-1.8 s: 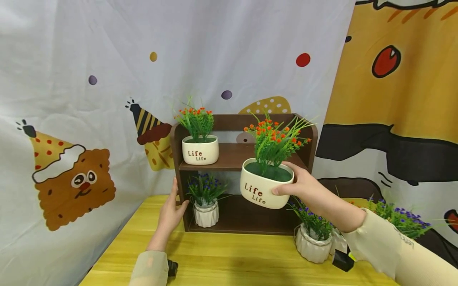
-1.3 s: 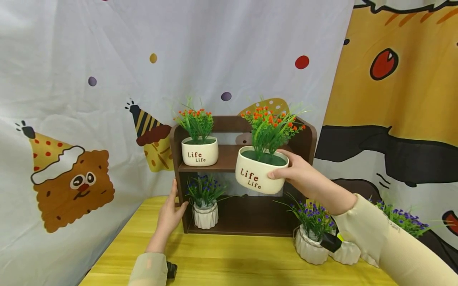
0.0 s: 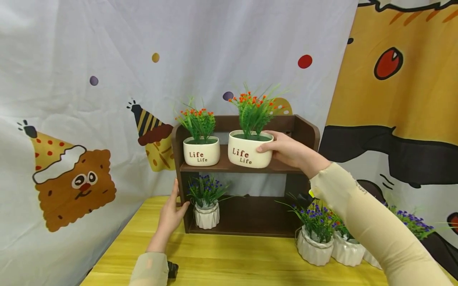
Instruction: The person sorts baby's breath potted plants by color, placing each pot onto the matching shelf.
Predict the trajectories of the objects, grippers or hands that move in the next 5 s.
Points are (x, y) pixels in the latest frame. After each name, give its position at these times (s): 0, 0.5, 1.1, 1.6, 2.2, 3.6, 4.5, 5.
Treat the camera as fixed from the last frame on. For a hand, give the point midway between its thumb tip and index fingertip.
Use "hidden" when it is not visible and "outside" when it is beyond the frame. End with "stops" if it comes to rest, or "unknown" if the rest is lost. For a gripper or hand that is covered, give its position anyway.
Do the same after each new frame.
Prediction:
orange flowers in oval cream "Life" pot: (251, 141) (248, 144) (248, 145) (246, 145) (242, 145) stops
right hand: (256, 144) (254, 144) (254, 144) (254, 144) (252, 144) (273, 146) (301, 215) (315, 251)

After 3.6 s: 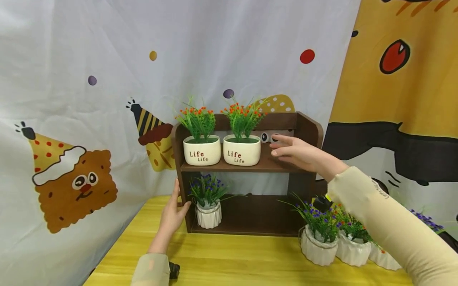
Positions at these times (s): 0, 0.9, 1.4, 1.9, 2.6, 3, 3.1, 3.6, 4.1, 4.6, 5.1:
right hand: (275, 144) (304, 215) (319, 252) (341, 249) (332, 250) (331, 248) (331, 247) (331, 243) (327, 237) (324, 235) (324, 234)

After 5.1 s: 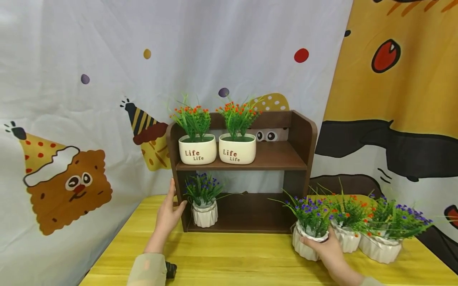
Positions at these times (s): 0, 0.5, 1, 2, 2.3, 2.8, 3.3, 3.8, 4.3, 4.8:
purple flowers in ribbed white pot: (311, 232) (315, 223) (313, 216) (294, 218) (286, 220) (272, 225) (259, 226) (251, 220) (246, 212) (240, 205)
right hand: (319, 231) (323, 222) (317, 215) (295, 218) (286, 219) (273, 221) (260, 223) (252, 217) (245, 210) (241, 203)

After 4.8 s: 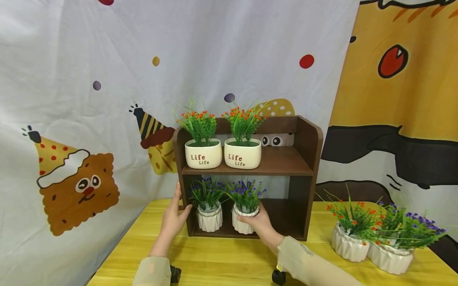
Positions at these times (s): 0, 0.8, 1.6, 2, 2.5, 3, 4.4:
right hand: (246, 208) (244, 206) (242, 208) (242, 207) (252, 213) (279, 228) (368, 246)

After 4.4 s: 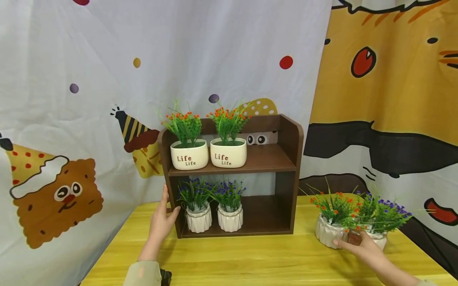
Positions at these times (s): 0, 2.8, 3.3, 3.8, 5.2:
orange flowers in ribbed white pot: (333, 222) hidden hidden (343, 198) (332, 188)

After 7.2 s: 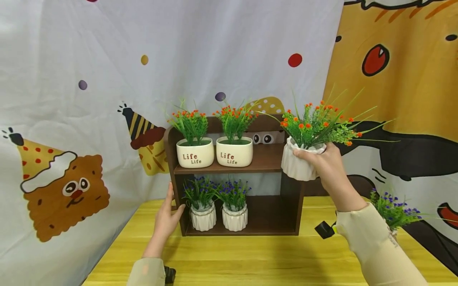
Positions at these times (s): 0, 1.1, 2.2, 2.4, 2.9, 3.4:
orange flowers in ribbed white pot: (304, 146) (282, 137) (274, 138) stops
right hand: (303, 144) (281, 134) (282, 134) unknown

